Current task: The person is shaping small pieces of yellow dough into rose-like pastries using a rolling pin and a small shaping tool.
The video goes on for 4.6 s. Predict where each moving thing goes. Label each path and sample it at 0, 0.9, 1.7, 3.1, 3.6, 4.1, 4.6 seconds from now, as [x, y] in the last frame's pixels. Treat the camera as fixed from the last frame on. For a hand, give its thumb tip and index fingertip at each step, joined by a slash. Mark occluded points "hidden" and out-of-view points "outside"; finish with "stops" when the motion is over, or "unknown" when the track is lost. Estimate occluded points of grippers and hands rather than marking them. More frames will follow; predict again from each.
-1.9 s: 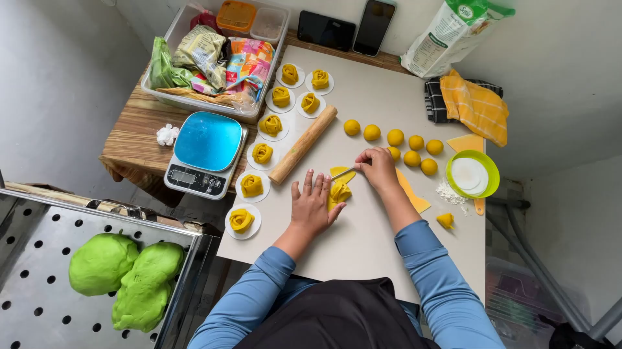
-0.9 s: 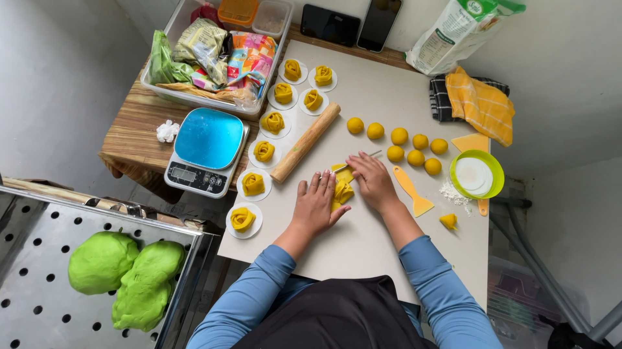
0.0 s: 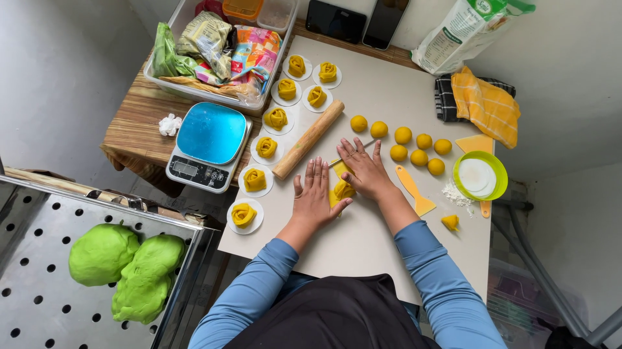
thin metal rod: [350, 155] [342, 158] [348, 176] [360, 179] [350, 176] [353, 176] [358, 176]
left hand: [352, 200]/[325, 165] [346, 189]/[321, 161] [347, 192]/[340, 165] [363, 184]/[356, 154] [347, 197]/[345, 165] [355, 188]/[350, 160] [362, 183]/[356, 153]
right hand: [339, 179]/[338, 149] [350, 159]/[357, 156] [357, 187]/[362, 191] [364, 183]/[369, 186] [358, 187]/[363, 192] [361, 185]/[368, 191] [365, 182]/[372, 188]

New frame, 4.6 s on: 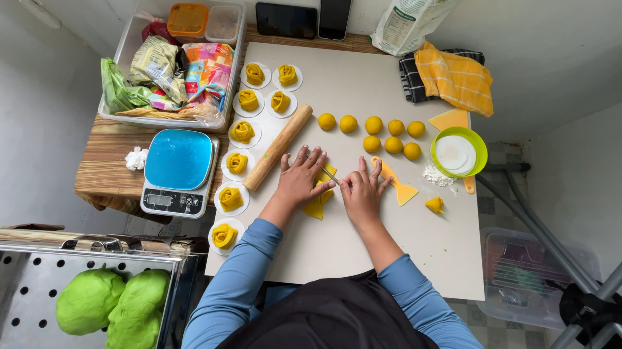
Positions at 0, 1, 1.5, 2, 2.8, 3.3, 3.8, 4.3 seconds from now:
thin metal rod: [331, 176] [331, 172] [332, 173] [337, 172] [342, 170] [349, 163] [340, 159] [341, 168]
left hand: [335, 184]/[325, 155] [330, 189]/[327, 165] [327, 194]/[326, 168] [331, 188]/[329, 164] [340, 180]/[336, 157] [343, 168]/[339, 146] [306, 169]/[304, 156] [307, 169]/[306, 163]
right hand: [340, 181]/[348, 186] [328, 191]/[334, 174] [325, 195]/[337, 172] [326, 192]/[342, 168] [331, 187]/[354, 160] [358, 174]/[360, 152] [350, 171]/[349, 176] [340, 164]/[341, 167]

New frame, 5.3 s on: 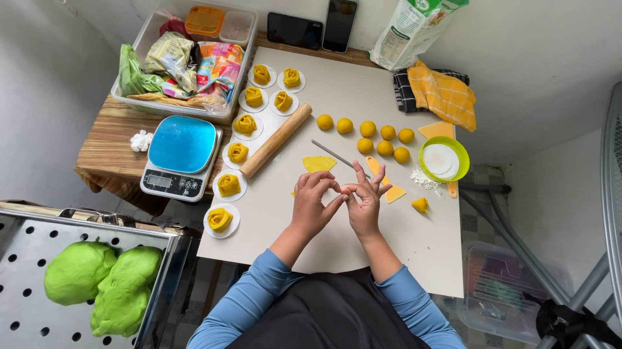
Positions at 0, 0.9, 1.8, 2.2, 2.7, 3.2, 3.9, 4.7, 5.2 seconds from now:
yellow dough rose with petal flaps: [317, 168] [317, 168] [317, 168] [317, 168] [317, 168] [317, 168] [310, 181] [302, 183] [301, 186]
left hand: [345, 195]/[339, 192] [342, 202]/[333, 199] [344, 206]/[335, 204] [344, 207]/[334, 206] [299, 169]/[291, 173] [300, 162]/[292, 171] [295, 163]/[292, 163] [307, 173]/[309, 174] [308, 175]/[309, 177]
right hand: [342, 190]/[341, 194] [337, 196]/[332, 199] [337, 200]/[333, 201] [336, 199]/[333, 201] [344, 173]/[349, 177] [331, 160]/[334, 157] [326, 157]/[330, 162] [330, 169]/[328, 173] [326, 174]/[325, 178]

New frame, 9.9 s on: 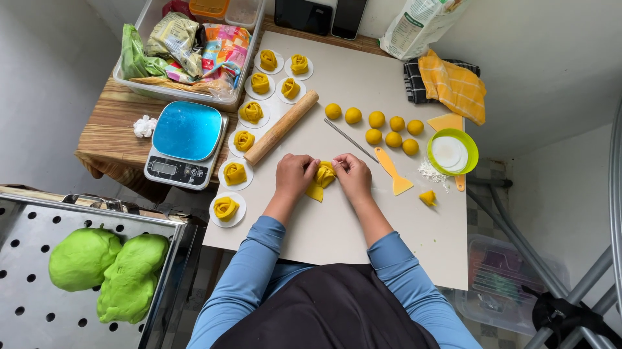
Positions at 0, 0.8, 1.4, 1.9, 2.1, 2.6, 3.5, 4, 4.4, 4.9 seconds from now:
left hand: [316, 161]/[315, 166] [317, 166]/[316, 165] [319, 161]/[321, 149] [316, 163]/[319, 158] [316, 164]/[320, 153] [318, 160]/[318, 163] [316, 159]/[314, 168] stops
right hand: [333, 162]/[334, 162] [331, 165]/[332, 165] [327, 162]/[328, 148] [330, 162]/[328, 157] [332, 162]/[330, 156] [333, 165]/[333, 165] stops

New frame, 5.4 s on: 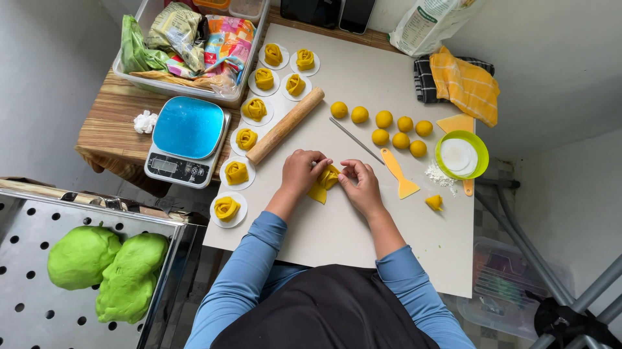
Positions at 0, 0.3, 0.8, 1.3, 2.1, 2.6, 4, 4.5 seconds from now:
left hand: [326, 160]/[326, 164] [326, 157]/[325, 159] [326, 159]/[326, 159] [323, 158]/[325, 155] [319, 171]/[318, 166] [319, 173]/[313, 168] [316, 180]/[315, 180] [326, 160]/[324, 164]
right hand: [338, 176]/[342, 166] [340, 176]/[342, 165] [333, 183]/[340, 170] [329, 186]/[338, 170] [338, 165]/[339, 169] stops

